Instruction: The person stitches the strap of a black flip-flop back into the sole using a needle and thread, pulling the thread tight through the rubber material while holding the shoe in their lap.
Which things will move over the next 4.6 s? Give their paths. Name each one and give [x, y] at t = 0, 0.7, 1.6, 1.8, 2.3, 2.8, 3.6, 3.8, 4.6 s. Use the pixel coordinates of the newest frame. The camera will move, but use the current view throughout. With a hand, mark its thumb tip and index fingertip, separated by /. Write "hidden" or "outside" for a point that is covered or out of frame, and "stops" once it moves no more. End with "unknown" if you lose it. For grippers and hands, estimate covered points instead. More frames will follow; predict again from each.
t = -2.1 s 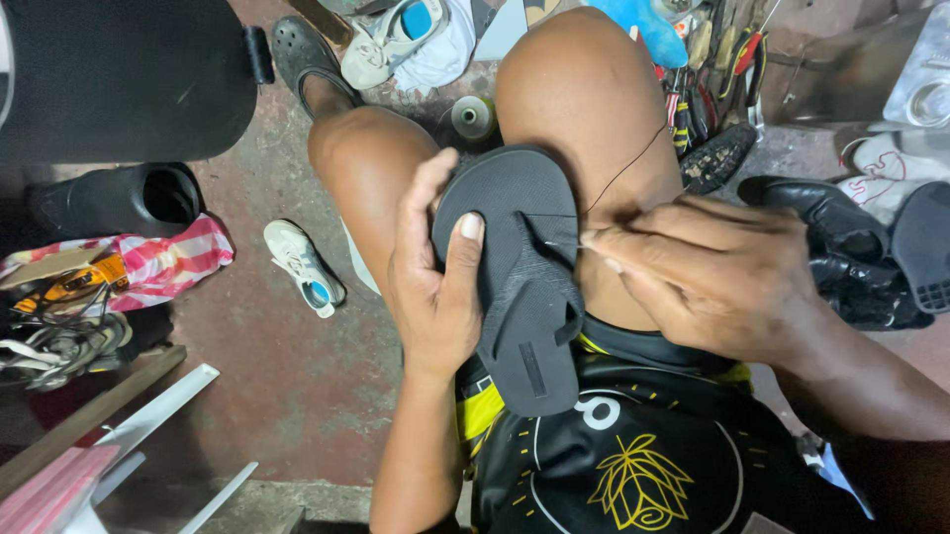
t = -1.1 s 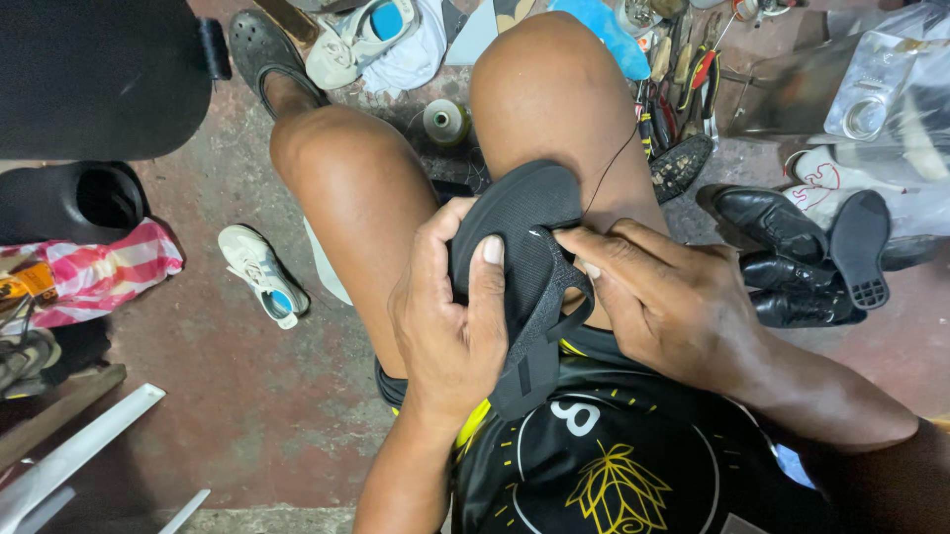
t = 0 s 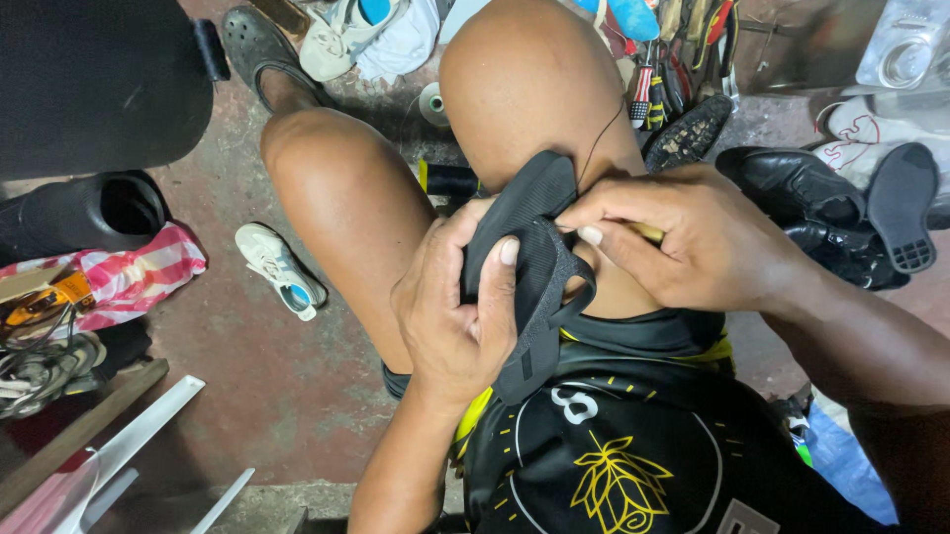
black flip-flop: [530, 271] [553, 278] [605, 301] [601, 288] [609, 303] [614, 304] [592, 282] [589, 282] [472, 280]
stitching awl needle: [579, 225] [624, 229] hidden hidden hidden hidden hidden hidden [607, 195]
left hand: [505, 234]/[492, 201] [554, 248]/[541, 208] [683, 373]/[645, 337] [670, 369]/[634, 323] [679, 361]/[658, 334] [679, 366]/[564, 272] [651, 358]/[546, 228] [647, 358]/[544, 226] [397, 317]/[493, 185]
right hand: [601, 232]/[573, 223] [603, 238]/[582, 225] [666, 295]/[611, 242] [631, 271]/[610, 226] [690, 288]/[638, 263] [631, 264]/[595, 240] [587, 267]/[582, 215] [583, 261]/[586, 213] [613, 207]/[614, 206]

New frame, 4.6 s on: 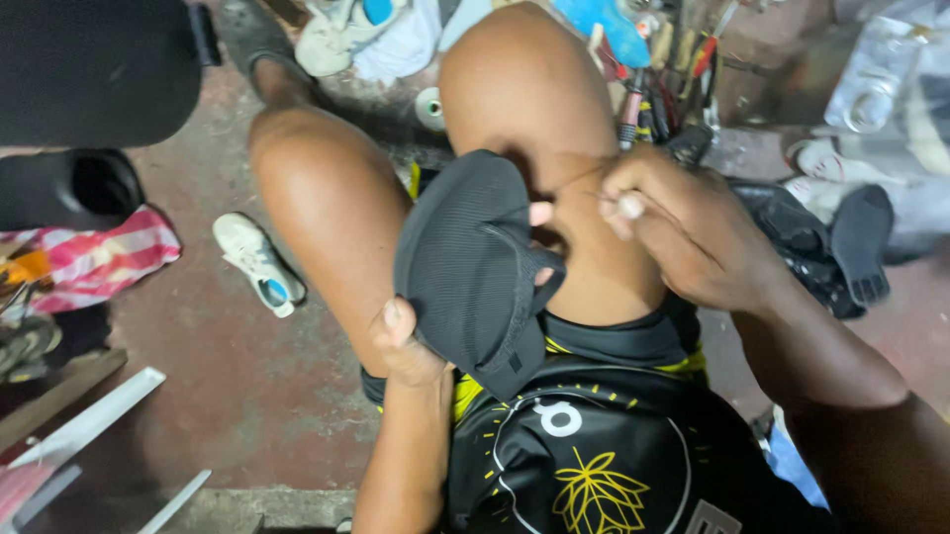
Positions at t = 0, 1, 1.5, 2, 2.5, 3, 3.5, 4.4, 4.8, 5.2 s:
black flip-flop: [475, 271] [496, 263] [503, 263] [508, 259] [525, 259] [535, 261] [610, 306] [638, 292] [635, 286] [627, 282]
stitching awl needle: [609, 197] [536, 231] [538, 219] [538, 213] [541, 221] [580, 218] hidden hidden hidden hidden
left hand: [403, 303]/[497, 180] [427, 283]/[486, 230] [443, 284]/[487, 223] [463, 291]/[502, 208] [516, 303]/[516, 187] [511, 322]/[539, 194] [660, 380]/[610, 245] [672, 358]/[632, 229] [676, 349]/[641, 230] [671, 333]/[639, 234]
right hand: [613, 209]/[614, 208] [599, 249]/[568, 219] [594, 254]/[561, 213] [596, 257]/[560, 212] [596, 255]/[566, 219] [602, 226]/[584, 215] [657, 242]/[643, 232] [721, 181]/[655, 224] [729, 227]/[634, 240] [630, 198]/[626, 212]

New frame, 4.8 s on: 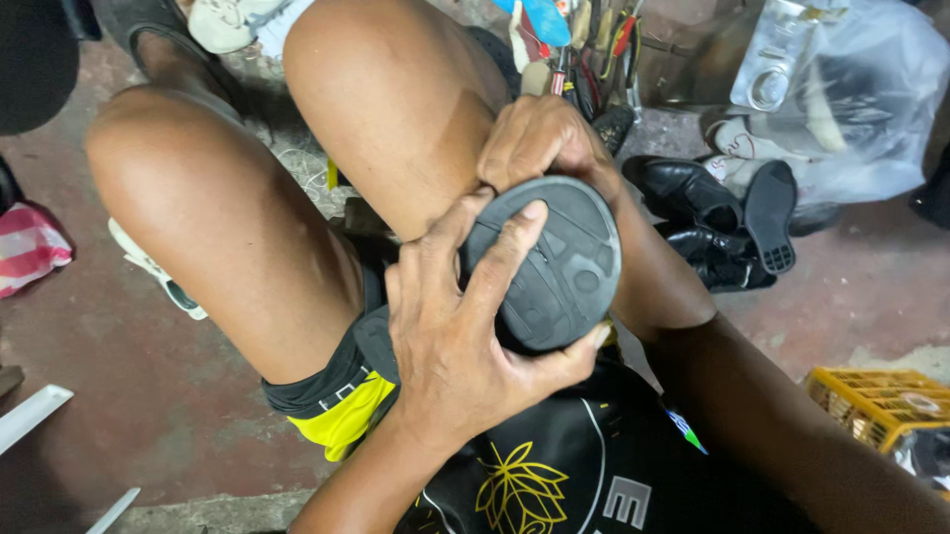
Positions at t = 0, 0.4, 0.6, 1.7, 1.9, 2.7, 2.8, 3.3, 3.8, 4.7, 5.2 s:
black flip-flop: [537, 271] [532, 268] [532, 268] [457, 254] [420, 285] [433, 273] [435, 273] [440, 269] [451, 263] [445, 267] [519, 299]
stitching awl needle: hidden hidden hidden hidden [506, 224] [464, 216] [466, 218] [471, 223] [477, 218] [516, 220] hidden
left hand: [589, 333]/[532, 213] [586, 317]/[531, 217] [586, 313]/[524, 215] [483, 338]/[441, 192] [346, 318]/[446, 187] [368, 288]/[448, 183] [366, 287]/[453, 186] [370, 285]/[455, 182] [404, 291]/[461, 181] [377, 294]/[466, 198] [564, 392]/[489, 242]
right hand: [604, 204]/[538, 224] [526, 180]/[534, 196] [542, 180]/[539, 195] [537, 207]/[527, 199] [540, 229]/[519, 211] [520, 227]/[486, 206] [527, 222]/[487, 203] [541, 236]/[495, 212] [570, 259]/[506, 216] [529, 225]/[518, 230] [537, 234]/[555, 215]

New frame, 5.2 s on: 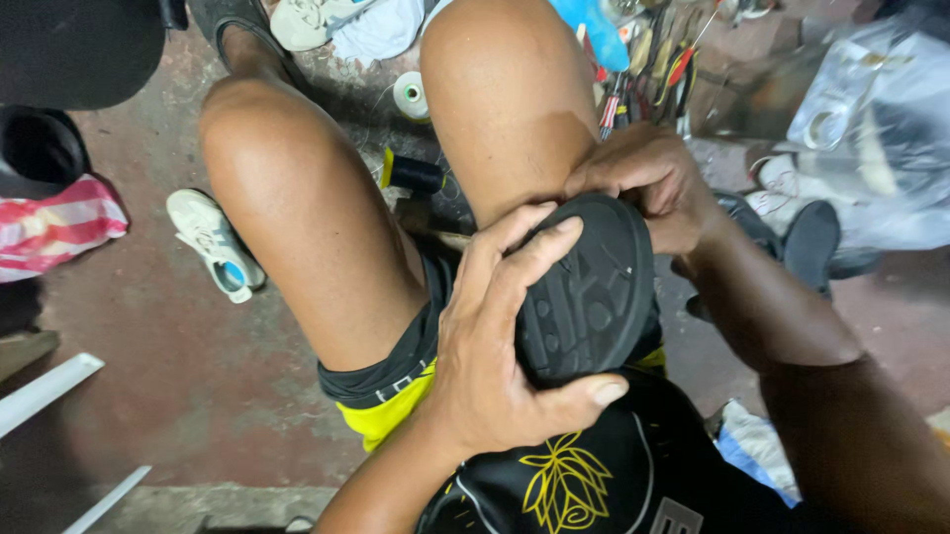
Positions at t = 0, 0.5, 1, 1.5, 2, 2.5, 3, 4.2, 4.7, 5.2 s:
black flip-flop: [579, 292] [597, 303] [618, 304] [600, 295] [620, 301] [612, 282] [607, 318] [565, 303] [562, 299] [546, 298]
black thread: hidden hidden hidden hidden hidden hidden [576, 282] [544, 276] [529, 277] [506, 301]
left hand: [618, 385]/[553, 234] [647, 365]/[600, 251] [670, 373]/[625, 251] [658, 366]/[601, 239] [674, 377]/[630, 241] [667, 354]/[612, 225] [591, 339]/[553, 204] [509, 282]/[498, 267] [517, 283]/[498, 269] [471, 321]/[454, 314]
right hand: [590, 233]/[602, 218] [610, 221]/[606, 228] [628, 228]/[608, 236] [630, 238]/[609, 252] [652, 235]/[623, 235] [672, 227]/[610, 244] [659, 244]/[626, 240] [621, 266]/[582, 237] [619, 271]/[569, 235] [606, 263]/[566, 231]

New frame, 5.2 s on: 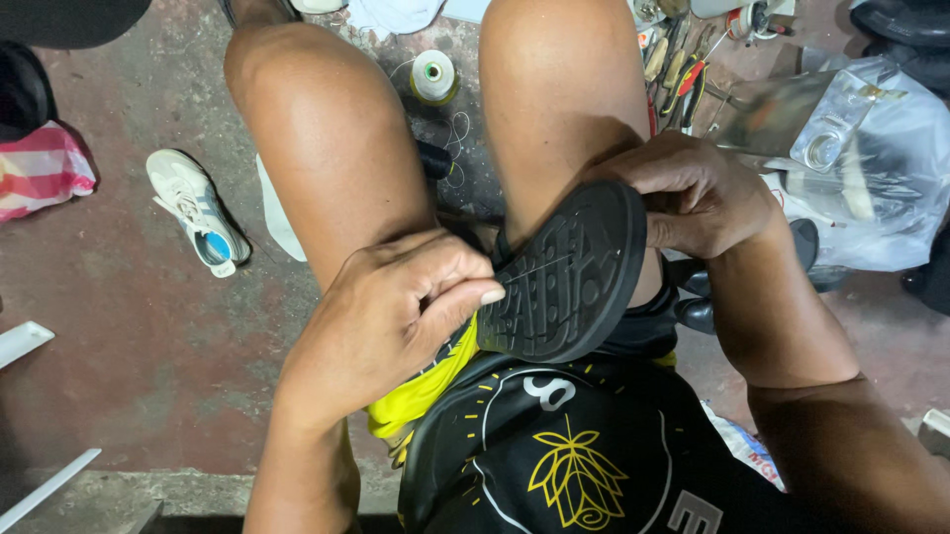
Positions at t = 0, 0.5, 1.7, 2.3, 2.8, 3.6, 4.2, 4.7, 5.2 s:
black flip-flop: [561, 277] [550, 274] [527, 248] [552, 268] [564, 252] [547, 248] [536, 244] [526, 240] [530, 235]
black thread: [531, 271] [526, 246] [501, 224] [524, 249] [534, 235] [529, 224] [519, 226] [509, 210] [504, 205]
left hand: [494, 289]/[476, 282] [499, 250]/[508, 243] [490, 235]/[489, 203] [479, 235]/[492, 240] [516, 250]/[522, 227] [511, 241]/[518, 225] [500, 234]/[511, 217] [501, 211]/[510, 201] [511, 221]/[518, 192]
right hand: [626, 246]/[587, 213] [597, 250]/[586, 232] [576, 236]/[584, 223] [613, 243]/[606, 221] [598, 233]/[595, 212] [593, 227]/[600, 226] [586, 231]/[580, 210] [540, 222]/[571, 192] [559, 231]/[582, 195]

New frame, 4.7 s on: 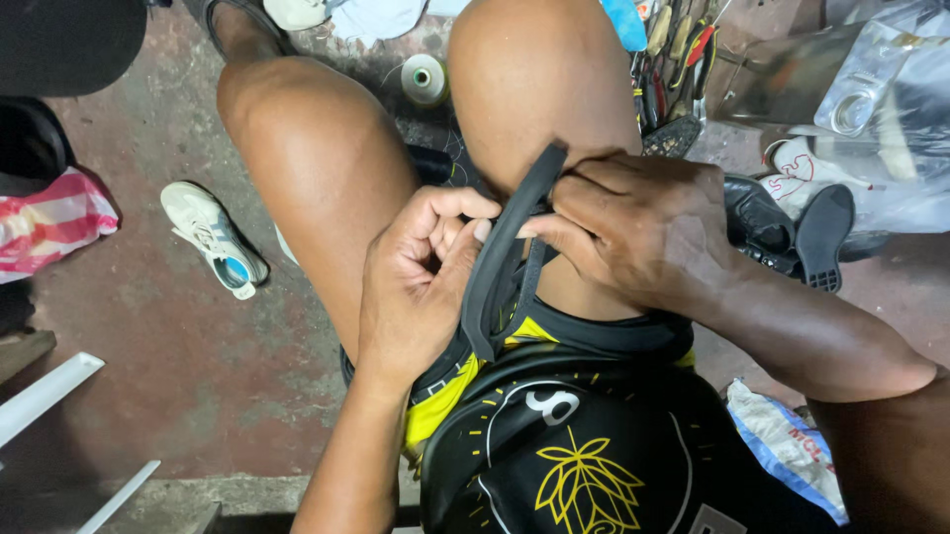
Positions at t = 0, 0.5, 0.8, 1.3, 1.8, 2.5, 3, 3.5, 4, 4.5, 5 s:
black flip-flop: [512, 252] [512, 251] [514, 246] [515, 230] [510, 232] [506, 232] [523, 208] [523, 220] [523, 220] [523, 220] [505, 226]
stitching awl needle: hidden [567, 215] [546, 216] [538, 201] [536, 203] [556, 222] [556, 245] [541, 223] [548, 164] [553, 175] [555, 206]
black thread: [493, 223] [480, 224] hidden hidden hidden [553, 202] [567, 177] [567, 171] [534, 205] [547, 226] [522, 210]
left hand: [485, 224]/[493, 212] [486, 241]/[495, 206] [497, 258]/[485, 213] [497, 234]/[485, 202] [498, 234]/[490, 199] [490, 230]/[449, 172] [532, 230]/[532, 220] [503, 218]/[501, 225] [530, 238]/[523, 223] [517, 284]/[541, 253] [491, 238]/[466, 191]
right hand: [528, 231]/[558, 197] [548, 239]/[569, 200] [576, 221]/[573, 211] [581, 227]/[576, 198] [541, 226]/[598, 206] [594, 228]/[626, 204] [562, 273]/[588, 233] [587, 228]/[593, 215] [547, 182]/[565, 162] [557, 184]/[567, 159] [553, 199]/[535, 175]

